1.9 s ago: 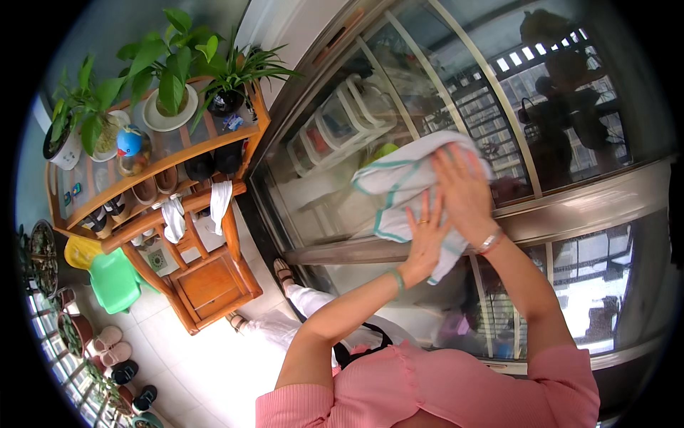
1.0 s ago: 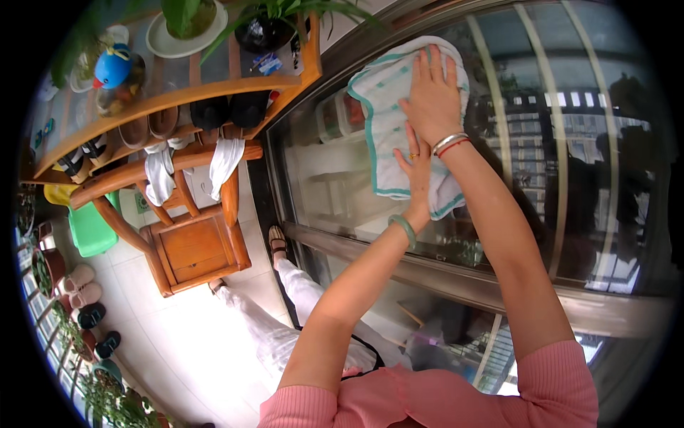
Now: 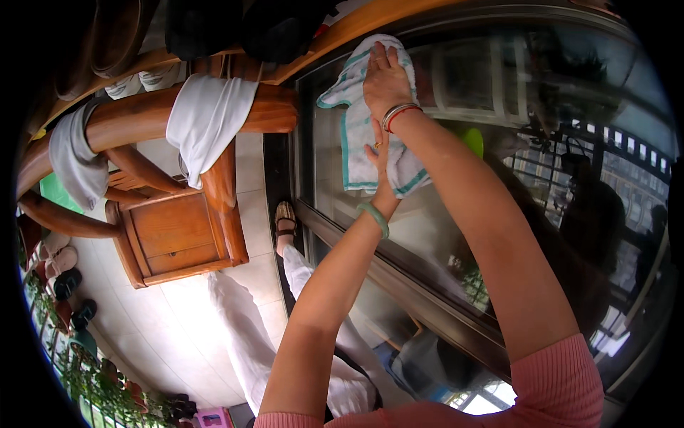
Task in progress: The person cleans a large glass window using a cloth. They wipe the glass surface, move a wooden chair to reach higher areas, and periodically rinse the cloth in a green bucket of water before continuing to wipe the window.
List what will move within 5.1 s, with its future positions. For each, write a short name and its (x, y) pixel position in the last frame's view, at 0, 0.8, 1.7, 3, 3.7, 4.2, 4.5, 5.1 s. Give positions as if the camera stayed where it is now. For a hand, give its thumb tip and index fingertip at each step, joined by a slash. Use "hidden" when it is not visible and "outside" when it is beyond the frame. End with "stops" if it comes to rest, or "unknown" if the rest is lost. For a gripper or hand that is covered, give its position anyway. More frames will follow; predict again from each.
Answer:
white cloth with teal trim: (369, 118) (339, 156) hidden (310, 197) (343, 174) (343, 176) (322, 206) (346, 187)
left hand: (392, 143)/(397, 127) (348, 141)/(354, 132) (331, 160)/(331, 152) (328, 213)/(329, 207) (387, 219)/(382, 209) (371, 197)/(362, 180) (341, 220)/(339, 213) (387, 228)/(376, 211)
right hand: (376, 88)/(376, 65) (330, 109)/(330, 88) (307, 108)/(308, 92) (298, 173)/(301, 165) (346, 163)/(348, 158) (327, 139)/(325, 128) (310, 175)/(309, 170) (342, 163)/(337, 158)

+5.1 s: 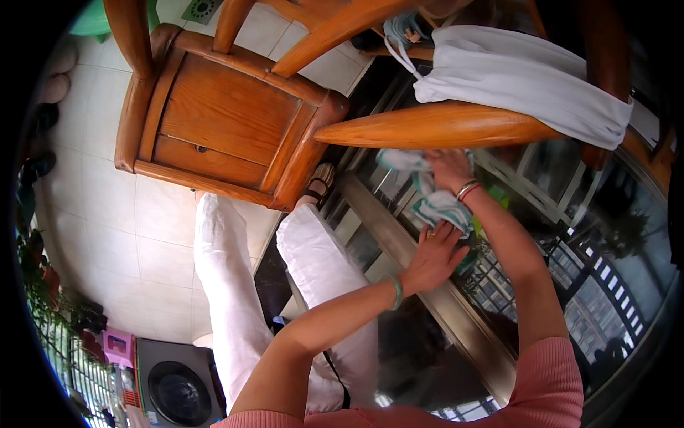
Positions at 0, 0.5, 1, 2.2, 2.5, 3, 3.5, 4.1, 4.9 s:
white cloth with teal trim: (432, 190) (404, 110) (369, 182) (382, 231) (360, 206) (373, 219) (504, 285) (636, 247) (546, 158)
left hand: (463, 251)/(460, 230) (428, 182)/(427, 166) (390, 207)/(388, 202) (443, 296)/(437, 269) (411, 242)/(405, 222) (426, 271)/(419, 246) (526, 379)/(536, 347) (602, 335)/(613, 311) (560, 238)/(554, 202)
right hand: (432, 164)/(425, 156) (415, 102)/(417, 93) (366, 150)/(370, 139) (387, 235)/(377, 223) (356, 198)/(351, 192) (375, 214)/(369, 205) (509, 280)/(500, 266) (645, 230)/(651, 208) (549, 120)/(547, 107)

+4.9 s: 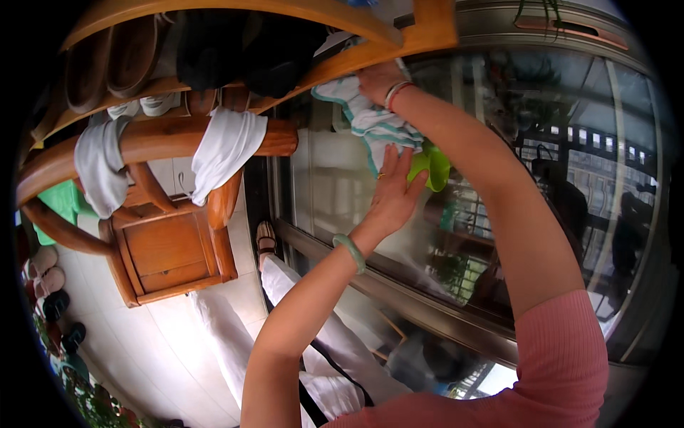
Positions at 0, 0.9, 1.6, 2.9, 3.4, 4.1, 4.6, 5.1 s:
white cloth with teal trim: (374, 116) (377, 123) (443, 120) (508, 119) (353, 134) (318, 180) (300, 174) hidden
left hand: (425, 174)/(405, 145) (432, 201)/(411, 172) (495, 239)/(484, 197) (549, 261)/(550, 214) (403, 191)/(391, 168) (323, 183)/(309, 169) (320, 196)/(308, 181) (306, 177)/(297, 163)
right hand: (364, 79)/(360, 67) (382, 98)/(385, 90) (442, 94)/(454, 63) (522, 111)/(517, 75) (352, 113)/(349, 95) (293, 122)/(292, 112) (288, 121)/(288, 112) (278, 121)/(279, 113)

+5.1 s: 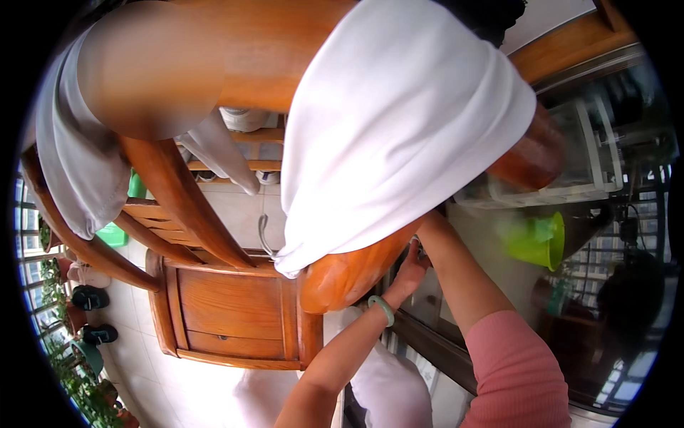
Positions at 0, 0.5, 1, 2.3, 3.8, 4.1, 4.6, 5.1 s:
white cloth with teal trim: hidden hidden hidden (608, 217) hidden (629, 172) (531, 192) (535, 197)
left hand: (434, 256)/(422, 237) (419, 263)/(411, 240) (412, 287)/(408, 271) (640, 310)/(623, 261) unknown
right hand: (399, 185)/(401, 177) (391, 183)/(394, 175) (380, 219)/(383, 214) (622, 205)/(612, 177) unknown

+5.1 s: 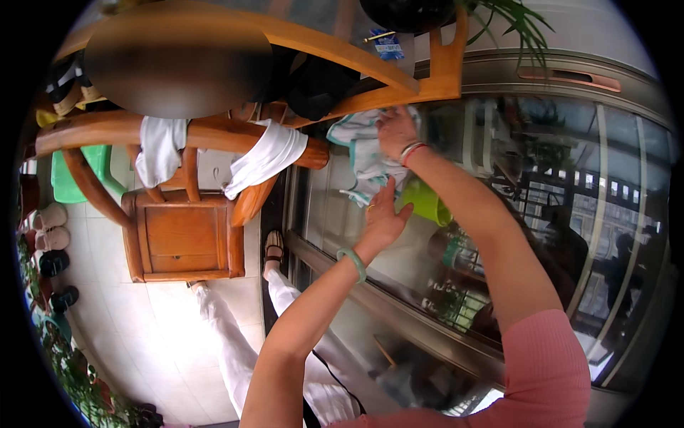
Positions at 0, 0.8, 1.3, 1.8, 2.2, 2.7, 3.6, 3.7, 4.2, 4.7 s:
white cloth with teal trim: (370, 152) (529, 132) (431, 136) (343, 161) (423, 130) (477, 120) (314, 238) (317, 242) (348, 140) (305, 223)
left hand: (410, 206)/(390, 178) (557, 245)/(563, 208) (473, 212)/(463, 180) (382, 203)/(365, 183) (460, 207)/(446, 177) (514, 205)/(508, 185) (344, 259)/(324, 240) (350, 271)/(331, 253) (363, 187)/(348, 163) (313, 232)/(307, 217)
right hand: (400, 115)/(390, 111) (541, 135)/(547, 98) (436, 120)/(435, 97) (343, 142)/(343, 137) (434, 117)/(436, 106) (476, 106)/(475, 76) (319, 236)/(316, 228) (323, 245)/(320, 238) (341, 138)/(340, 126) (295, 200)/(297, 194)

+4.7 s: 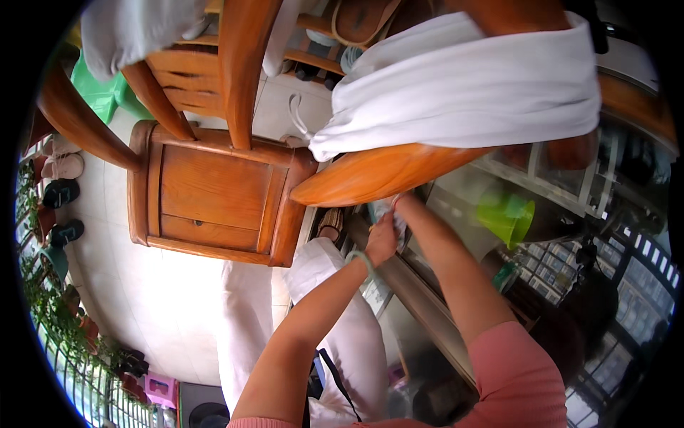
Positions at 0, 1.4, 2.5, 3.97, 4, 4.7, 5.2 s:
white cloth with teal trim: (385, 216) (375, 228) hidden hidden hidden hidden hidden
left hand: (394, 232)/(392, 211) (395, 267)/(393, 246) unknown
right hand: (381, 183)/(383, 177) (382, 219)/(381, 210) unknown

